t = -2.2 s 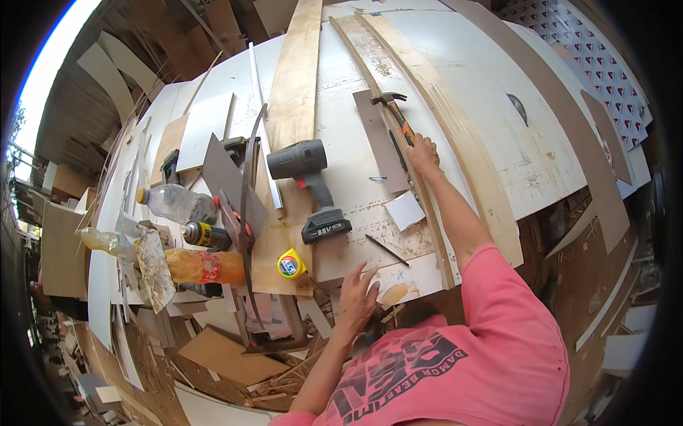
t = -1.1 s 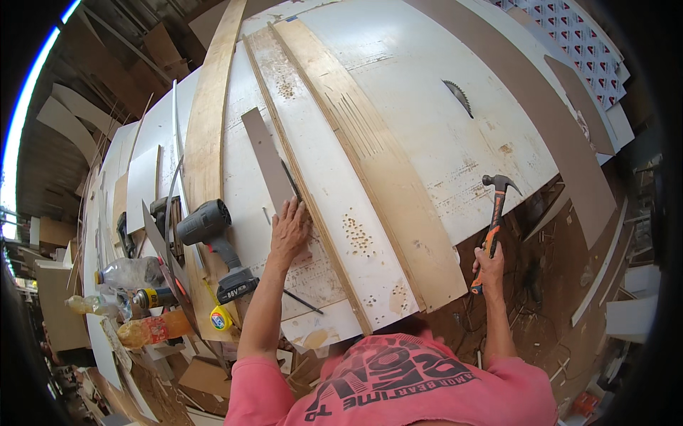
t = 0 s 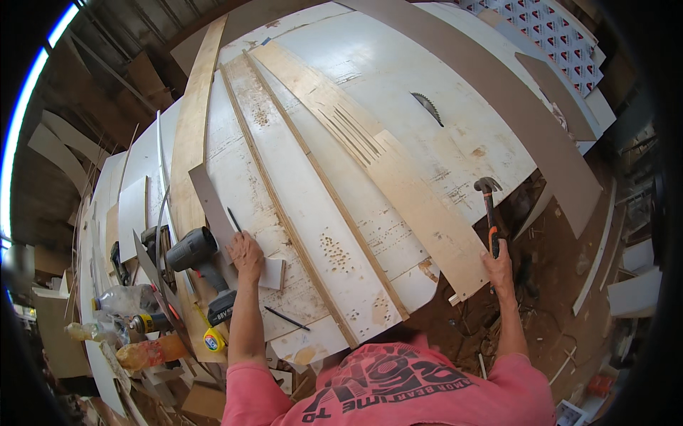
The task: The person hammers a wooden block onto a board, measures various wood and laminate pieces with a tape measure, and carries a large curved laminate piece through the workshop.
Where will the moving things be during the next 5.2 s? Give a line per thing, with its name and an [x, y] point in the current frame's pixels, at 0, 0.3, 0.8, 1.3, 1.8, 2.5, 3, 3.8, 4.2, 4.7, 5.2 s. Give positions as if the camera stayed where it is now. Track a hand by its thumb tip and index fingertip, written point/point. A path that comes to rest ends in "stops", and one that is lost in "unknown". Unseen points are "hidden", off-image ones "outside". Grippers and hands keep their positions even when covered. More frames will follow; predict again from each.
claw hammer with orange and black handle: [492, 222] [512, 199] [450, 246] [514, 235] [396, 307] [361, 303] [357, 302] [274, 160] [255, 161] [259, 156] [345, 175]
white T-shaped saw fence with wooden rails: [292, 186] [292, 186] [292, 186] [281, 214] [279, 207] [268, 211] [264, 209] [255, 206] [248, 203] [249, 200] [280, 202]
plywood strip with saw slits: [354, 136] [383, 124] [376, 118] stops
left hand: [251, 242]/[244, 235] [259, 244]/[248, 230] [290, 269]/[286, 253] [274, 275]/[264, 258] [265, 345]/[304, 345] [246, 361]/[284, 366] [244, 361]/[282, 367] [268, 409]/[312, 414] [266, 409]/[309, 415] [269, 403]/[316, 408] [431, 301]/[424, 316]
right hand: [484, 253]/[493, 245] [507, 223]/[517, 217] [437, 270]/[442, 263] [472, 286]/[480, 278] [400, 332]/[397, 308] [378, 323]/[370, 305] [375, 323]/[369, 302] [273, 160]/[269, 164] [252, 158]/[252, 166] [254, 150]/[255, 161] [346, 174]/[343, 180]

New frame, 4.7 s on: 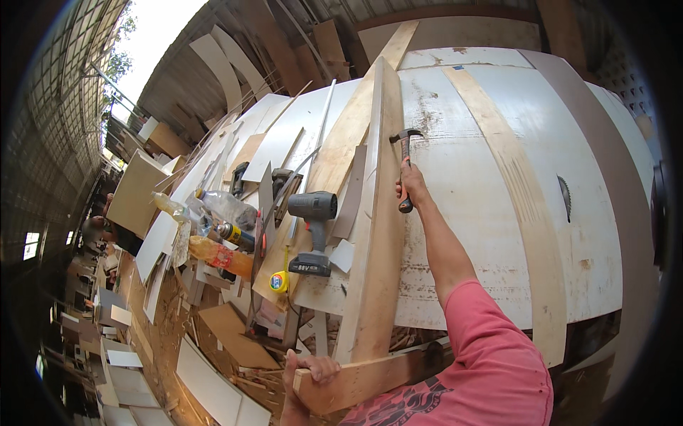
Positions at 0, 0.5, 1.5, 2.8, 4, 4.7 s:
claw hammer with orange and black handle: [406, 166] [466, 222] [440, 225] [422, 225] [402, 253] [355, 261]
white T-shaped saw fence with wooden rails: [380, 197] [401, 217] [399, 200] [390, 199] [380, 202] [375, 198]
left hand: [283, 351]/[314, 380] [466, 363]/[451, 374] [345, 298]/[338, 296] [352, 299]/[343, 297] [344, 287]/[336, 284] [332, 299]/[330, 288]
right hand: [404, 159]/[401, 168] [468, 219]/[464, 223] [440, 226]/[439, 230] [425, 224]/[427, 228] [401, 256]/[410, 241] [368, 285]/[376, 264]

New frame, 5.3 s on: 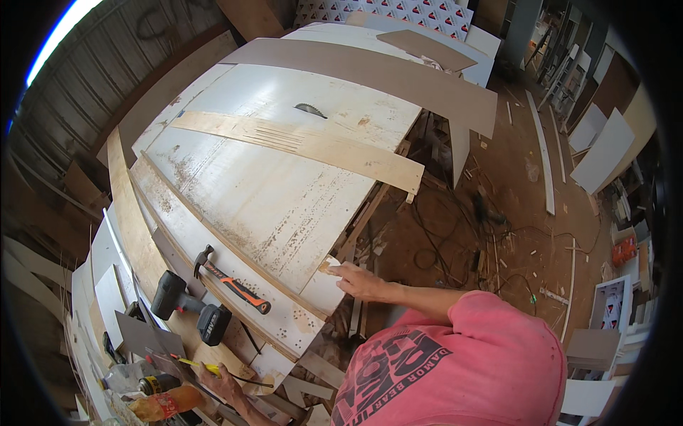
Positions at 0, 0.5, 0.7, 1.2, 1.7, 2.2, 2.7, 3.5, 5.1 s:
yellow tape measure: [211, 370] [365, 211] [463, 139] [491, 118] [530, 154] [478, 79] [472, 78] [471, 81] [400, 87]
left hand: [219, 368]/[200, 364] [312, 246]/[309, 219] [423, 151]/[434, 147] [478, 107]/[481, 114] [402, 59]/[397, 64] [433, 113]/[425, 103] [432, 111]/[423, 103] [431, 111]/[424, 103] [373, 167]/[351, 167]
right hand: [340, 283]/[330, 269] [416, 199]/[393, 189] [459, 157]/[442, 140] [483, 126]/[483, 119] [527, 159]/[526, 157] [474, 80]/[477, 85] [469, 80]/[472, 83] [467, 83]/[470, 84] [403, 92]/[393, 87]

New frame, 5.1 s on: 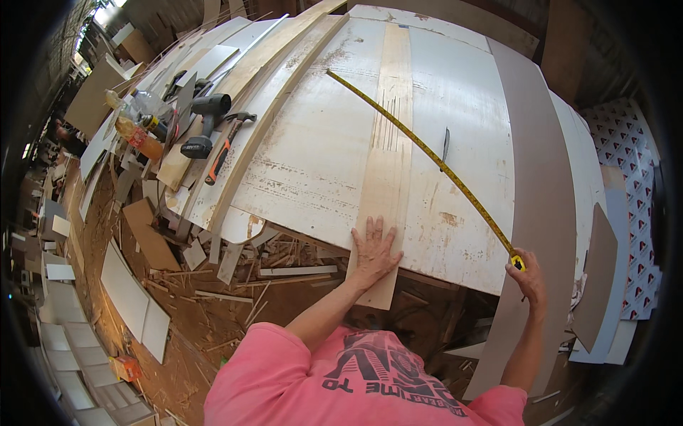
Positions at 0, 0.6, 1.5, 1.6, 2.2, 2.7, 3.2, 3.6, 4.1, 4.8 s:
yellow tape measure: [516, 262] [480, 226] [487, 237] [485, 232] [474, 187] [473, 184] [474, 185] [472, 184] [456, 179] [466, 185]
white T-shaped saw fence with wooden rails: [267, 101] [267, 101] [267, 101] [267, 101] [267, 101] [267, 101] [267, 101] [267, 101] [247, 113] [254, 113]
plywood strip with saw slits: [391, 130] [369, 119] [292, 118] [290, 118] [294, 113] [294, 113] [296, 110] [295, 112] [286, 110] [286, 110]
left hand: [397, 253]/[389, 227] [292, 280]/[295, 283] [212, 252]/[218, 251] [211, 252]/[217, 250] [239, 203]/[219, 189] [265, 194]/[255, 179] [272, 186]/[261, 170] [272, 179]/[268, 165] [229, 171]/[228, 163] [244, 163]/[233, 161]
right hand: [510, 268]/[517, 252] [472, 227]/[477, 216] [478, 244]/[483, 228] [477, 241]/[482, 224] [469, 195]/[469, 180] [467, 190]/[467, 176] [467, 190]/[468, 176] [466, 188]/[467, 175] [452, 181]/[452, 169] [463, 189]/[464, 177]

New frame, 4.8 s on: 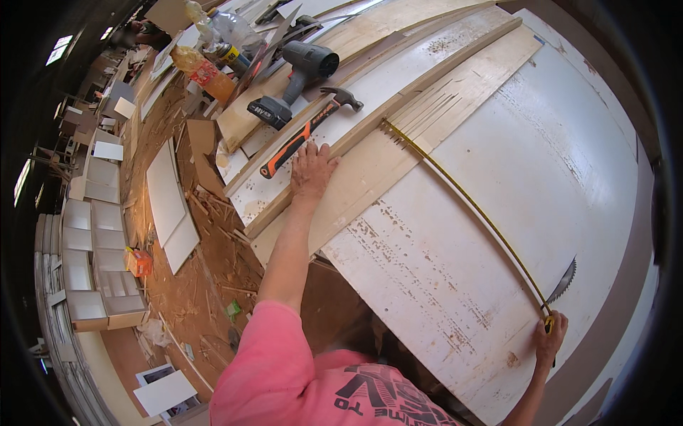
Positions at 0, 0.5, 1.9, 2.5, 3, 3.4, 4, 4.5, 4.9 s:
yellow tape measure: [549, 323] [543, 320] [541, 315] [543, 314] [544, 314] [544, 307] [541, 327] [540, 317] [543, 313]
white T-shaped saw fence with wooden rails: [374, 91] [369, 90] [357, 86] [364, 81] [362, 75] [362, 78] [372, 80] stops
plywood strip with saw slits: [429, 112] [429, 112] [429, 112] [429, 112] [429, 112] [429, 112] [421, 113] [442, 145] [442, 145]
left hand: [337, 161]/[323, 150] [335, 151]/[323, 141] [313, 166]/[305, 144] [311, 156]/[294, 145] [305, 148]/[288, 140] [315, 153]/[301, 137] [362, 190]/[362, 172] [439, 213]/[450, 192] [483, 206]/[482, 198]
right hand: [543, 324]/[553, 313] [538, 320]/[549, 309] [538, 313]/[548, 302] [539, 312]/[550, 303] [539, 312]/[547, 305] [541, 306]/[549, 299] [534, 326]/[545, 314] [534, 316]/[545, 306] [536, 314]/[550, 301]

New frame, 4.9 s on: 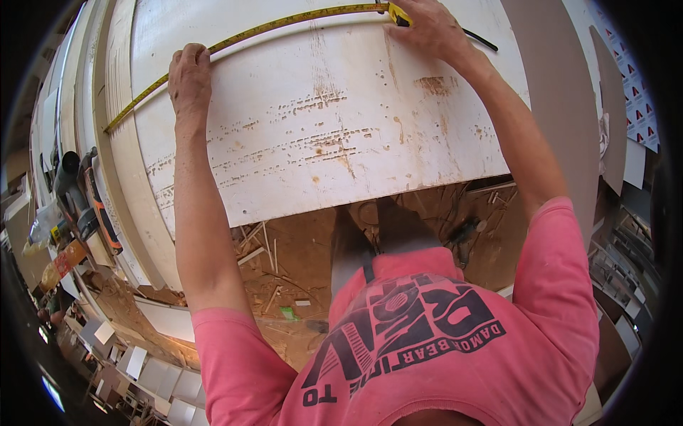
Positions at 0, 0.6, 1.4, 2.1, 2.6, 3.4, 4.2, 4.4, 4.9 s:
yellow tape measure: [399, 15] [440, 14] [442, 17] [443, 16] [467, 26] [453, 32] [456, 50] [455, 45] [449, 31]
white T-shaped saw fence with wooden rails: [94, 122] [94, 122] [94, 122] [89, 136] [103, 127] [75, 141] [89, 95] [90, 93] [81, 140]
plywood strip with saw slits: [121, 96] [121, 96] [119, 94] [131, 80] stops
left hand: [206, 51]/[202, 48] [186, 84]/[166, 70] [144, 168]/[134, 163] [154, 287]/[152, 290] [138, 280]/[146, 266] [111, 209]/[98, 211] [108, 84]/[102, 93] [109, 78]/[103, 89] [140, 239]/[125, 239]
right hand: [395, 24]/outside [434, 21]/[428, 8] [431, 24]/[429, 7] [439, 21]/[432, 1] [460, 27]/[457, 11] [450, 38]/[449, 20] [454, 57]/[453, 35] [454, 51]/[450, 28] [445, 37]/[442, 17]

